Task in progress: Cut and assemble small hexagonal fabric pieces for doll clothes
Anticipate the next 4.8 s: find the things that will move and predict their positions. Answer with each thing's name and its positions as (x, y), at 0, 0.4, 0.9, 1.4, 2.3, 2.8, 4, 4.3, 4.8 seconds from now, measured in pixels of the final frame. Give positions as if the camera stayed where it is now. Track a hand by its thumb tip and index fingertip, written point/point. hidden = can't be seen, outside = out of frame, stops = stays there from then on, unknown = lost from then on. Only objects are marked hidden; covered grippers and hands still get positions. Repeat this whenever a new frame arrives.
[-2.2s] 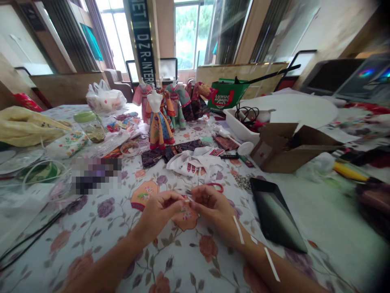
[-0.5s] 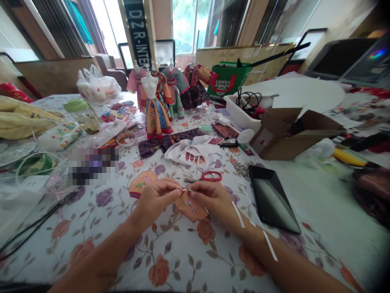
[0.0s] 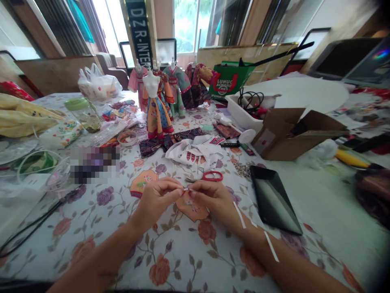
left hand: (183, 189)/(185, 193) (183, 190)/(185, 194) (182, 190)/(186, 194) (183, 192)/(187, 196) (183, 193)/(182, 189) (183, 193)/(180, 187) (184, 191)/(178, 183) (188, 192)/(187, 193) (185, 190)/(186, 195)

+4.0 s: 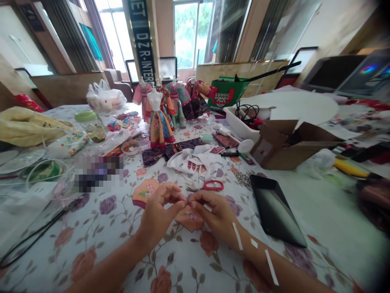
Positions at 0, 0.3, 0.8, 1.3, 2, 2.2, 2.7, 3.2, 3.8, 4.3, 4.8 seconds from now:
orange embroidered hexagonal fabric piece: (190, 217) (189, 216) (189, 218) (189, 216) (188, 217) (188, 220) (183, 212) (177, 206) (187, 217) (191, 209) (200, 205)
white tape strip: (238, 236) (238, 236) (238, 236) (238, 236) (238, 236) (238, 236) (238, 236) (231, 243) (197, 216) (175, 195) (181, 186)
left hand: (185, 200)/(179, 191) (189, 201)/(188, 202) (186, 198)/(187, 204) (185, 193)/(186, 195) (182, 204)/(183, 190) (183, 205)/(184, 191) (203, 214)/(206, 215) (216, 220)/(220, 225) (185, 204)/(182, 207) (175, 186)/(172, 181) (182, 189)/(180, 176)
right hand: (192, 200)/(191, 207) (191, 200)/(189, 207) (190, 202)/(189, 208) (190, 196)/(190, 203) (192, 195)/(187, 198) (190, 199)/(186, 196) (191, 201)/(185, 190) (192, 205)/(184, 191) (193, 196)/(187, 187) (196, 190)/(194, 181) (202, 183)/(199, 171)

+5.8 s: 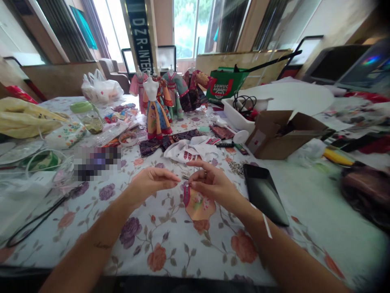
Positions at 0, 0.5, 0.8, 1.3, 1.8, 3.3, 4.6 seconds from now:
orange embroidered hexagonal fabric piece: (198, 203) (192, 199) (192, 200) (192, 201) (191, 201) (188, 204) (184, 204)
white tape strip: (182, 181) (180, 185) (181, 189) (181, 190) (181, 189) hidden hidden
left hand: (177, 184)/(178, 181) (180, 185)/(179, 186) (180, 191)/(177, 192) (180, 191)/(177, 192) (180, 191)/(177, 192) stops
right hand: (192, 183)/(188, 165) (189, 182)/(188, 164) (189, 186)/(186, 166) (187, 186)/(186, 167) (187, 185)/(187, 167) (186, 189)/(185, 169) (185, 189)/(183, 171)

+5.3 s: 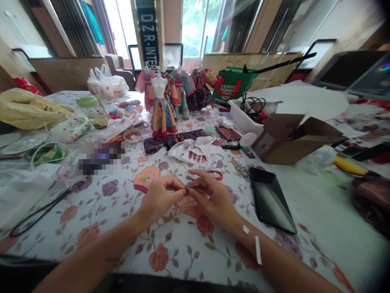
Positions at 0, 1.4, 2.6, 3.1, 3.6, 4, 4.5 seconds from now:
orange embroidered hexagonal fabric piece: (190, 204) (192, 199) (192, 201) (187, 196) (189, 197) (185, 200) (187, 202)
left hand: (185, 190)/(185, 193) (191, 191)/(187, 172) (194, 195)/(189, 181) (187, 188)/(185, 184) (193, 194)/(188, 182) (192, 191)/(185, 187) (194, 196)/(186, 184)
right hand: (192, 190)/(188, 172) (195, 184)/(194, 167) (194, 181)/(193, 187) (195, 177)/(193, 188) (193, 183)/(192, 189) (192, 183)/(192, 191) (191, 186)/(192, 192)

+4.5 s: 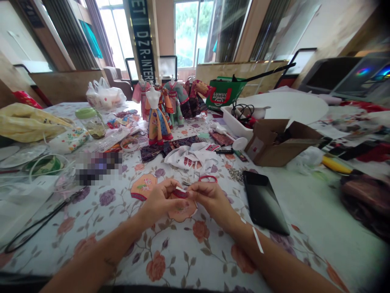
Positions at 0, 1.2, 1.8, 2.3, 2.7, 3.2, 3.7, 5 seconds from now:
orange embroidered hexagonal fabric piece: (182, 208) (182, 205) (178, 198) (181, 204) (180, 206) (177, 199) (173, 188) (172, 200)
red-handled scissors: (202, 181) (202, 181) (202, 181) (202, 181) (202, 181) (202, 187) (217, 184) (202, 205)
white tape strip: (181, 190) (185, 191) (186, 191) (188, 186) (187, 187) (183, 183) (178, 176) hidden
left hand: (188, 202)/(181, 190) (180, 198)/(189, 196) (181, 191)/(186, 186) (181, 188)/(183, 189) (181, 188)/(182, 191) (177, 184)/(177, 186) (172, 176)/(173, 180) (179, 185)/(178, 188)
right hand: (185, 192)/(186, 197) (185, 199)/(182, 194) (183, 197)/(182, 195) (186, 192)/(184, 183) (185, 194)/(183, 183) (205, 192)/(203, 184) (213, 191)/(216, 189) (194, 215)/(207, 218)

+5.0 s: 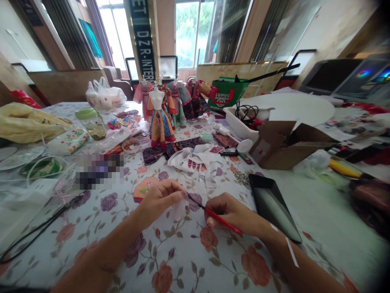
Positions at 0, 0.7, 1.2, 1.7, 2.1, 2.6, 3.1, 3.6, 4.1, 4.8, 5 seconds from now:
orange embroidered hexagonal fabric piece: (179, 208) (178, 209) (178, 208) (177, 212) (179, 218) (179, 205) hidden hidden hidden (184, 203) (183, 204)
red-handled scissors: (211, 213) (211, 214) (211, 212) (207, 211) (205, 211) (206, 198) (202, 182) (197, 186) (197, 186) (207, 191) (210, 178)
white tape strip: hidden hidden (189, 190) hidden hidden hidden (200, 197) (212, 199) hidden hidden hidden
left hand: (186, 192)/(184, 194) (185, 193)/(184, 195) (184, 192)/(184, 194) (184, 194)/(184, 196) (185, 199)/(189, 200) (181, 189)/(184, 190) (188, 207)/(200, 204) (203, 219)/(209, 210) (207, 223)/(212, 214) (184, 189)/(185, 190) (185, 189)/(185, 190)
right hand: (203, 223)/(216, 226) (202, 224)/(215, 227) (201, 218)/(214, 223) (203, 213)/(217, 217) (205, 213)/(212, 215) (206, 197)/(203, 187) (203, 186)/(197, 183) (203, 175)/(197, 167) (204, 176)/(196, 169) (219, 177)/(207, 180) (195, 202)/(190, 188)

